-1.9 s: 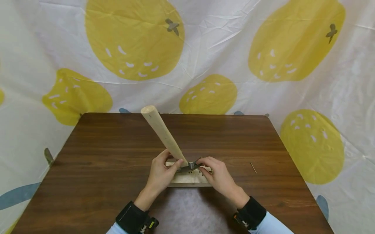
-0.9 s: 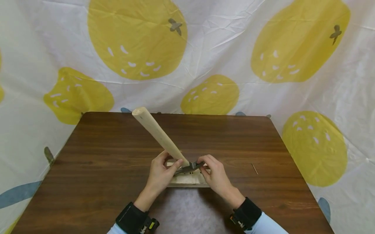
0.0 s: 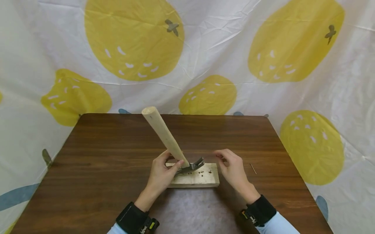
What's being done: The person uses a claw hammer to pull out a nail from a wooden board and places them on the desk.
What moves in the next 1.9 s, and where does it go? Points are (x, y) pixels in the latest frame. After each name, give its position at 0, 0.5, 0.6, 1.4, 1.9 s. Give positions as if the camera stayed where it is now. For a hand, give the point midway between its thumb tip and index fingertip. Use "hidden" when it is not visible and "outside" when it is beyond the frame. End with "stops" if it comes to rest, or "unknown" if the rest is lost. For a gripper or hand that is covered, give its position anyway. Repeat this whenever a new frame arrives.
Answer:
claw hammer with wooden handle: (171, 144) (176, 144) (176, 144) (180, 145) (185, 146)
left hand: (181, 154) (184, 156) (184, 156) (186, 157) (188, 158)
right hand: (211, 153) (230, 157) (232, 158) (242, 163) (244, 162)

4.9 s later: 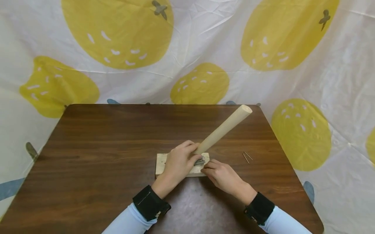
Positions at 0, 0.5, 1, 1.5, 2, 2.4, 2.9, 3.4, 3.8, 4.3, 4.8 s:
claw hammer with wooden handle: (214, 138) (211, 135) (203, 134) (197, 134) (194, 134) (190, 133) (182, 133) (176, 135) stops
left hand: (198, 148) (199, 147) (196, 147) (193, 148) (192, 148) (190, 148) (186, 147) (183, 148) stops
right hand: (200, 168) (200, 168) (200, 168) (200, 169) (200, 169) (200, 169) (205, 159) (197, 157) (196, 157) (195, 157) (198, 155)

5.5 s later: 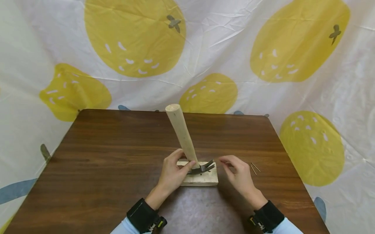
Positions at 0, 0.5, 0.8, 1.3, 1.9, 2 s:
claw hammer with wooden handle: (186, 142) (188, 142) (193, 143) (199, 145) (203, 146) hidden
left hand: (192, 156) (193, 156) (195, 156) (198, 158) (200, 159) unknown
right hand: (216, 158) (226, 158) (231, 160) (237, 163) (242, 164) unknown

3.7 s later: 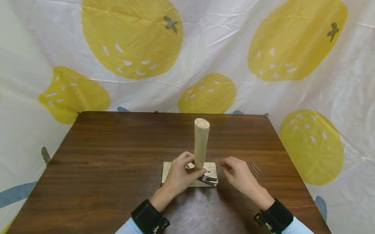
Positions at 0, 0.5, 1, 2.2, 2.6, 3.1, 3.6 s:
claw hammer with wooden handle: (200, 153) (201, 153) (208, 153) (213, 152) (226, 147) (233, 149) (231, 155)
left hand: (200, 164) (199, 162) (201, 163) (192, 162) (187, 162) (180, 164) (176, 163)
right hand: (216, 162) (202, 165) (197, 166) (200, 167) (213, 163) (224, 164) (225, 169)

